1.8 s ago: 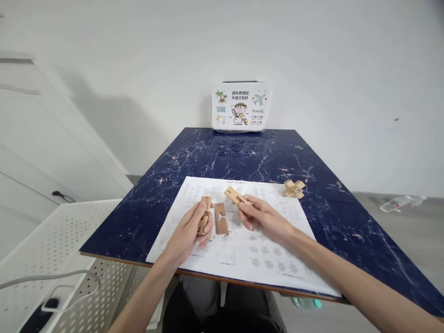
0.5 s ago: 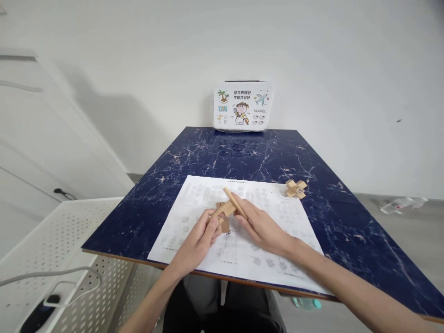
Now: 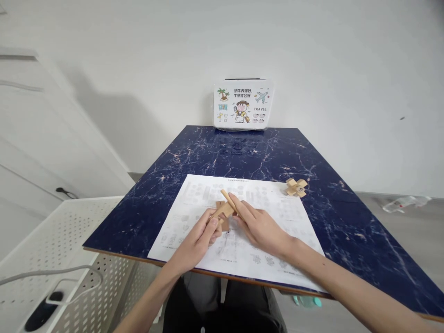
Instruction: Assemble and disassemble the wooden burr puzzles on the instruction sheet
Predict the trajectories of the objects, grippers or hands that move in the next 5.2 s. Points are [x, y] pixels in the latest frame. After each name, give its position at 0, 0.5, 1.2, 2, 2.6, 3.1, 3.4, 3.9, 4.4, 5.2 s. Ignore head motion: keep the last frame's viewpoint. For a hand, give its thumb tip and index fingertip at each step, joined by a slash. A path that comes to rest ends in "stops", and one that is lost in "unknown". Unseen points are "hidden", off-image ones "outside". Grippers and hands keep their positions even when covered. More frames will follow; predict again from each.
flat slotted wooden puzzle piece: [223, 213] [228, 209] [228, 236] [210, 212] [209, 214] [208, 220] [210, 227] [216, 243] [223, 245] [223, 245]
flat slotted wooden puzzle piece: [230, 202] [223, 206] [222, 222] [203, 208] [203, 209] [208, 209] [213, 214] [217, 227] [221, 224] [223, 224]
flat slotted wooden puzzle piece: [225, 223] [225, 223] [225, 223] [225, 223] [231, 213] [232, 209] [231, 204] [227, 224] [221, 230] [213, 234]
left hand: [221, 217]/[223, 225] [226, 216]/[228, 226] [208, 207]/[213, 221] [200, 203]/[204, 213] [199, 204]/[205, 212] [201, 205]/[205, 217] [207, 208]/[208, 221] [214, 215]/[216, 227] [220, 217]/[224, 227] [222, 211]/[228, 217]
right hand: [236, 219]/[228, 193] [235, 219]/[220, 201] [235, 227]/[219, 218] [227, 235]/[220, 217] [234, 223]/[235, 218] [239, 212]/[235, 210] [240, 205]/[237, 210] [238, 221]/[231, 217] [234, 226]/[229, 223] [235, 232]/[231, 232]

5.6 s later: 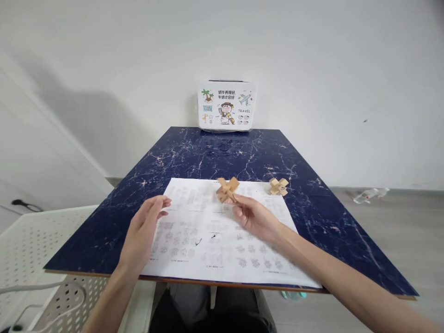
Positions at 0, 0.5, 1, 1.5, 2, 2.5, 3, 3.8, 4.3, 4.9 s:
flat slotted wooden puzzle piece: [228, 190] [257, 182] stops
left hand: [165, 199]/[171, 200] [177, 216]/[177, 216] [183, 221]/[184, 224] stops
right hand: [232, 195]/[232, 198] [234, 192]/[236, 197] [229, 198]/[233, 210] [241, 185]/[239, 199] [250, 179]/[259, 201] [249, 180]/[260, 203] [248, 182]/[262, 203] [248, 182]/[262, 202] [271, 167]/[285, 189] [291, 177]/[294, 177]

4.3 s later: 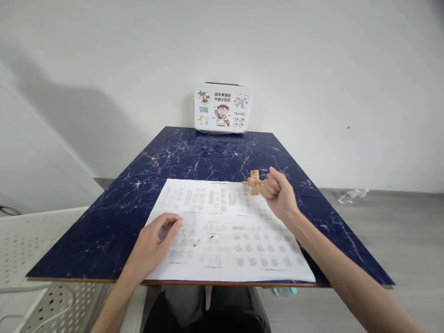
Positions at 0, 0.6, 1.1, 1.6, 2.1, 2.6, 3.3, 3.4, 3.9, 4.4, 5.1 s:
chunky wooden burr puzzle: [276, 188] [276, 188] [280, 175] [213, 219] [202, 226] [205, 230] [205, 237] [205, 237] [203, 232] [203, 238] [201, 240]
left hand: [181, 223]/[181, 226] [181, 222]/[181, 225] [181, 223]/[181, 225] [209, 242]/[202, 207] [210, 237]/[206, 212] [212, 242]/[207, 216] [215, 251]/[210, 220] [215, 252]/[209, 220] [214, 242]/[206, 217] [213, 253]/[208, 222] [212, 255]/[206, 222]
right hand: [268, 168]/[281, 190] [285, 178]/[288, 179] [273, 182]/[278, 166] [208, 233]/[211, 208] [211, 232]/[209, 222] [212, 234]/[210, 230] [214, 241]/[211, 238] [214, 241]/[211, 239] [211, 234]/[213, 233] [215, 244]/[211, 243] [214, 248]/[206, 244]

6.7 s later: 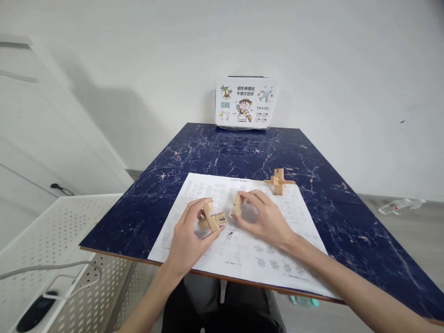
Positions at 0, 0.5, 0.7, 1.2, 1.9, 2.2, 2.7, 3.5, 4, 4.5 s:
chunky wooden burr puzzle: [212, 219] [217, 224] [218, 225] [219, 223] [217, 218] [217, 218] [216, 216] [223, 216] [185, 180] [185, 183]
notched wooden puzzle block: [220, 219] [226, 225] [227, 225] [229, 220] [245, 209] [243, 210] [239, 211] [232, 213] hidden hidden
left hand: [220, 223]/[213, 202] [224, 229]/[220, 206] [225, 231]/[222, 208] [230, 238]/[221, 206] [225, 230]/[218, 205] [225, 230]/[218, 206] [223, 226]/[217, 203] [236, 229]/[227, 199] [199, 184]/[186, 177] [202, 201]/[195, 189]
right hand: [236, 214]/[237, 196] [230, 231]/[228, 220] [229, 232]/[227, 224] [233, 226]/[228, 219] [247, 196]/[247, 205] [243, 200]/[240, 199] [232, 223]/[227, 200] [238, 215]/[231, 195] [242, 205]/[237, 197] [275, 177]/[273, 172]

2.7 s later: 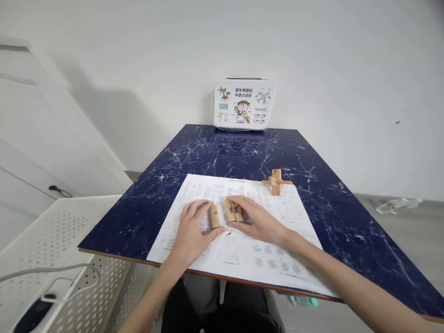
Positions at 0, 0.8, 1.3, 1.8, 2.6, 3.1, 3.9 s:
flat slotted wooden puzzle piece: [276, 182] [276, 182] [276, 182] [277, 180] [245, 192] [224, 217] [220, 223]
chunky wooden burr puzzle: [214, 216] [221, 216] [183, 181] stops
left hand: [222, 226]/[215, 203] [234, 229]/[225, 199] [197, 185]/[185, 178] [201, 201]/[193, 190] [217, 222]/[217, 213] [213, 220]/[216, 222] [228, 244]/[219, 204]
right hand: [230, 224]/[226, 200] [237, 216]/[229, 196] [240, 205]/[235, 198] [273, 178]/[271, 172] [246, 196]/[242, 189] [233, 216]/[226, 207] [232, 223]/[228, 222]

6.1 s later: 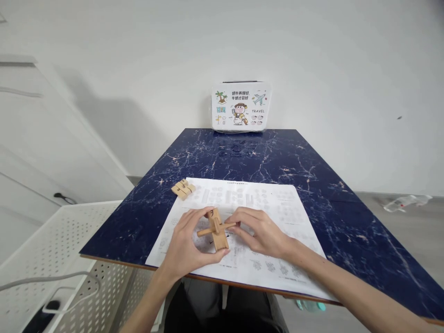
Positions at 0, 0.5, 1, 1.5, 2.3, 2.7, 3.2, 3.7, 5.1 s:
flat slotted wooden puzzle piece: [218, 229] [218, 231] [217, 233] [217, 231] [216, 235] [221, 238] [213, 232] [216, 235] [218, 235]
left hand: [223, 247]/[215, 210] [222, 249]/[216, 211] [223, 250]/[215, 212] [223, 249]/[215, 211] [225, 250]/[214, 214] [226, 248]/[222, 217] [221, 247]/[209, 211] [223, 252]/[213, 212] [224, 259]/[218, 214]
right hand: [231, 229]/[225, 229] [231, 232]/[225, 232] [232, 233]/[225, 234] [230, 231]/[224, 230] [229, 259]/[216, 217] [223, 261]/[216, 231] [228, 236]/[222, 225] [231, 236]/[223, 234] [227, 235]/[230, 239]

